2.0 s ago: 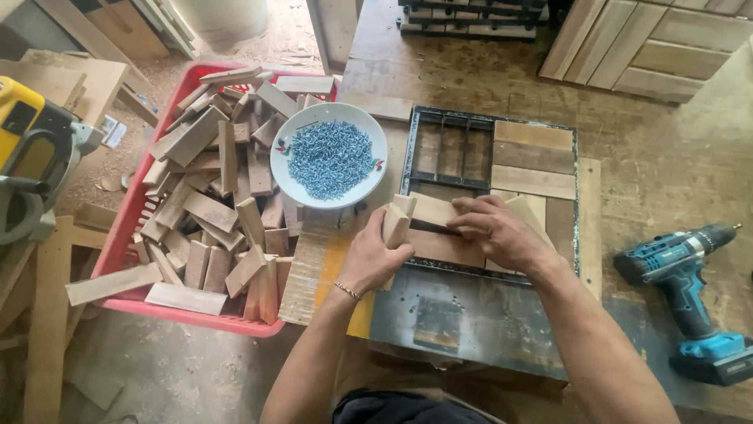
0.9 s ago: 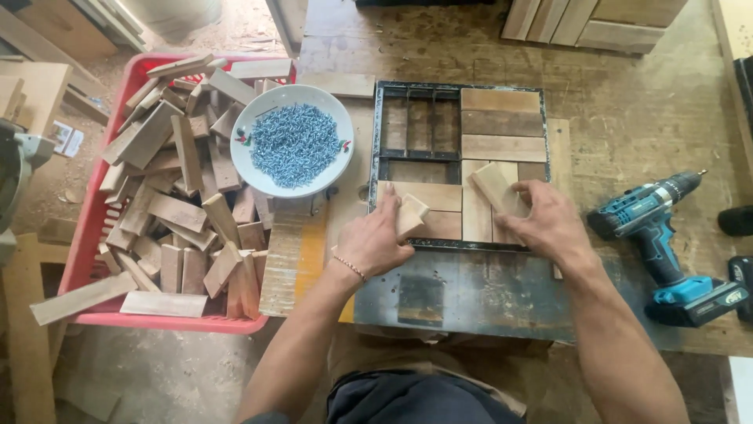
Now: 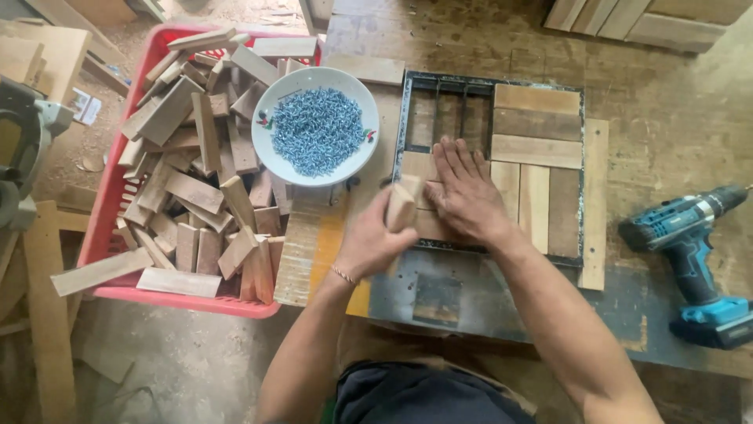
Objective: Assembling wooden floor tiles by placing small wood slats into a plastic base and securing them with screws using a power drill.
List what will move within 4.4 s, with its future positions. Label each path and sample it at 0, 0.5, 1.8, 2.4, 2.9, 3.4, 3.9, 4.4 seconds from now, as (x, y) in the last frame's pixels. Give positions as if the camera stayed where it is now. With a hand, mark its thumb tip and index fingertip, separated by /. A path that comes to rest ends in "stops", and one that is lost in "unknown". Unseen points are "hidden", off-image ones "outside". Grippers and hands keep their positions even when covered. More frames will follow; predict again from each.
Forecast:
wood slat: (433, 167) (452, 171) stops
wood slat: (411, 191) (434, 168) (478, 112) (483, 119) stops
wood slat: (399, 212) (425, 200) (427, 192) (435, 139) (474, 102) (461, 95) (455, 111) (453, 116)
left hand: (423, 239)/(405, 195) (441, 172)/(431, 148) (431, 171)/(428, 148) (455, 122)/(438, 117) (479, 120)/(448, 92) (473, 118)/(441, 93) (471, 81)/(456, 75) (479, 59)/(466, 65)
right hand: (423, 188)/(436, 149) (443, 203)/(446, 170) (452, 144)/(482, 113) (468, 181)/(481, 151) (467, 182)/(482, 152) (469, 180)/(483, 152) (472, 180)/(486, 154) (477, 177)/(486, 151)

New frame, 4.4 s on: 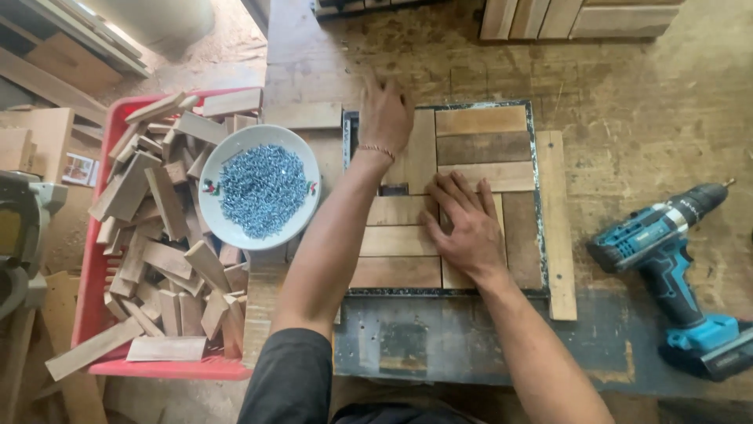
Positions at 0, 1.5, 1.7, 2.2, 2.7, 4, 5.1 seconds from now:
wood slat: (208, 266) (208, 266) (208, 266) (208, 266) (137, 233) (363, 144) (359, 151)
left hand: (410, 90)/(402, 95) (429, 158)/(415, 126) (428, 214)/(421, 181) (176, 277)/(173, 274) (134, 223)/(119, 207) (396, 158)/(371, 131) (460, 201)/(427, 149)
right hand: (422, 215)/(429, 186) (421, 218)/(429, 187) (423, 223)/(431, 192) (423, 226)/(433, 190) (428, 227)/(434, 196) (424, 223)/(431, 199) (484, 160)/(509, 128)

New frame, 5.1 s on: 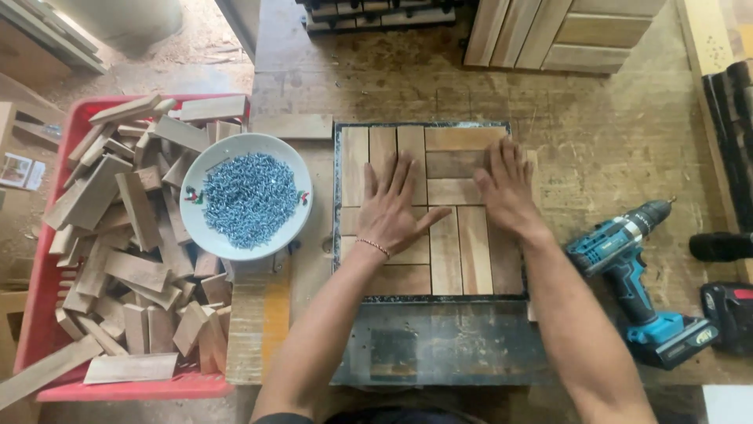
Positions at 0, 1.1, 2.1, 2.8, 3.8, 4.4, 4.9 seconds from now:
black plastic grid base: hidden outside outside (434, 216) (442, 228) (431, 221) (428, 215)
left hand: (453, 216)/(420, 165) (425, 117)/(417, 102) (319, 114)/(313, 96) (366, 205)/(357, 198) (409, 243)/(386, 206) (382, 308)/(353, 266) (376, 305)/(349, 265)
right hand: (472, 177)/(492, 148) outside (597, 144)/(568, 102) (541, 291)/(543, 245) (513, 325)/(522, 294) (516, 303)/(512, 283) (516, 303)/(507, 286)

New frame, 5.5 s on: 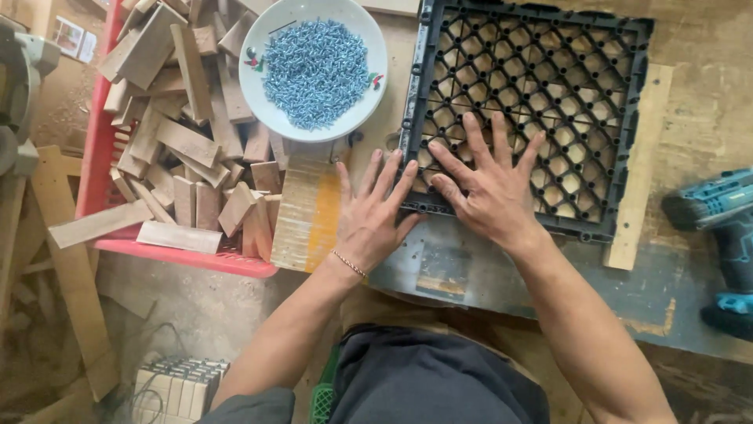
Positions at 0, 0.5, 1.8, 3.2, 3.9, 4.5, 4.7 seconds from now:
teal cordless drill: (730, 218) (730, 218) outside (658, 260) (680, 259) (720, 286) (719, 287)
black plastic grid base: (529, 118) (529, 110) (517, 106) (517, 106) (517, 115) (529, 108) (527, 112)
small silver screw: hidden hidden hidden (450, 166) (488, 172) (515, 184) (528, 176)
left hand: (421, 218)/(416, 162) (461, 192)/(449, 139) (327, 82)/(322, 87) (405, 152)/(432, 151) (439, 211)/(438, 118) (427, 231)/(437, 121) (425, 229)/(435, 119)
right hand: (433, 179)/(431, 146) (452, 168)/(459, 117) (702, 212)/outside (594, 290)/(623, 222) (616, 275)/(617, 275) (642, 308)/(641, 301) (649, 306)/(650, 313)

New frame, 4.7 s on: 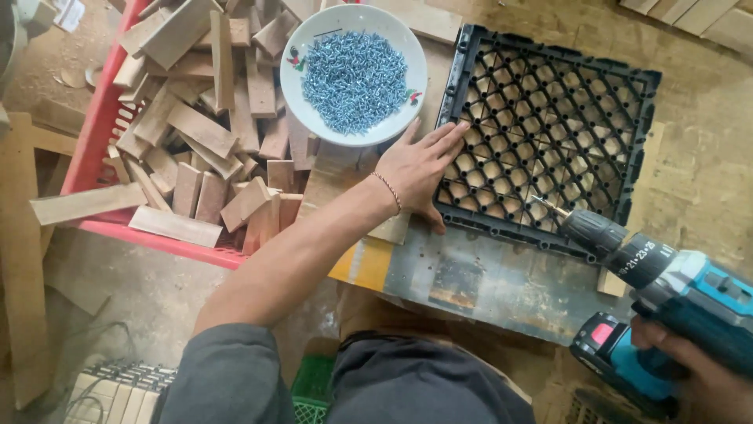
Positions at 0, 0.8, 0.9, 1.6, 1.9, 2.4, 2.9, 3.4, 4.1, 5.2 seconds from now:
teal cordless drill: (700, 309) (666, 259) (660, 254) (653, 235) (649, 233) (591, 198) (555, 172) (573, 213) (720, 304) (697, 336)
small silver screw: (535, 198) (488, 198) (481, 201) (478, 192) (477, 196) (451, 197) hidden hidden hidden hidden
left hand: (443, 238)/(463, 135) (444, 231)/(468, 134) (444, 230)/(468, 133) (427, 221)/(468, 138) (426, 212)/(472, 137) (428, 213)/(472, 137) (427, 219)/(472, 142) (419, 212)/(463, 135) (353, 93)/(345, 86) (511, 206)/(521, 209)
right hand: (640, 323)/(640, 330) (616, 287)/(652, 236) (605, 282)/(634, 232) (598, 268)/(627, 234) (599, 266)/(627, 217) (562, 244)/(577, 165) (549, 214)/(538, 169) (572, 252)/(551, 186) (649, 310)/(669, 286) (615, 334)/(641, 315)

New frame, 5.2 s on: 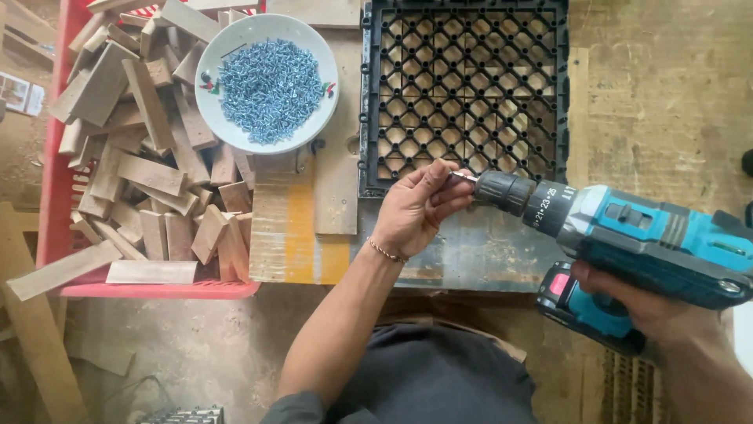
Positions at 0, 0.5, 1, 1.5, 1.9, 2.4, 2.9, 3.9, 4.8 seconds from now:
teal cordless drill: (653, 247) (654, 243) (616, 153) (553, 139) (522, 129) (581, 165) (730, 218) (714, 275) (737, 174)
left hand: (441, 166)/(455, 167) (449, 172)/(470, 185) (459, 192)/(448, 142) (459, 193)/(446, 142) (457, 194)/(444, 142) (347, 118)/(336, 101) (281, 83)/(272, 88) (534, 149)/(539, 159) (518, 207)/(529, 130)
right hand: (576, 266)/(598, 240) (608, 259)/(600, 231) (578, 207)/(581, 170) (541, 184)/(544, 145) (529, 170)/(523, 133) (573, 214)/(573, 167) (660, 241)/(673, 243) (673, 283)/(678, 207) (678, 222)/(692, 214)

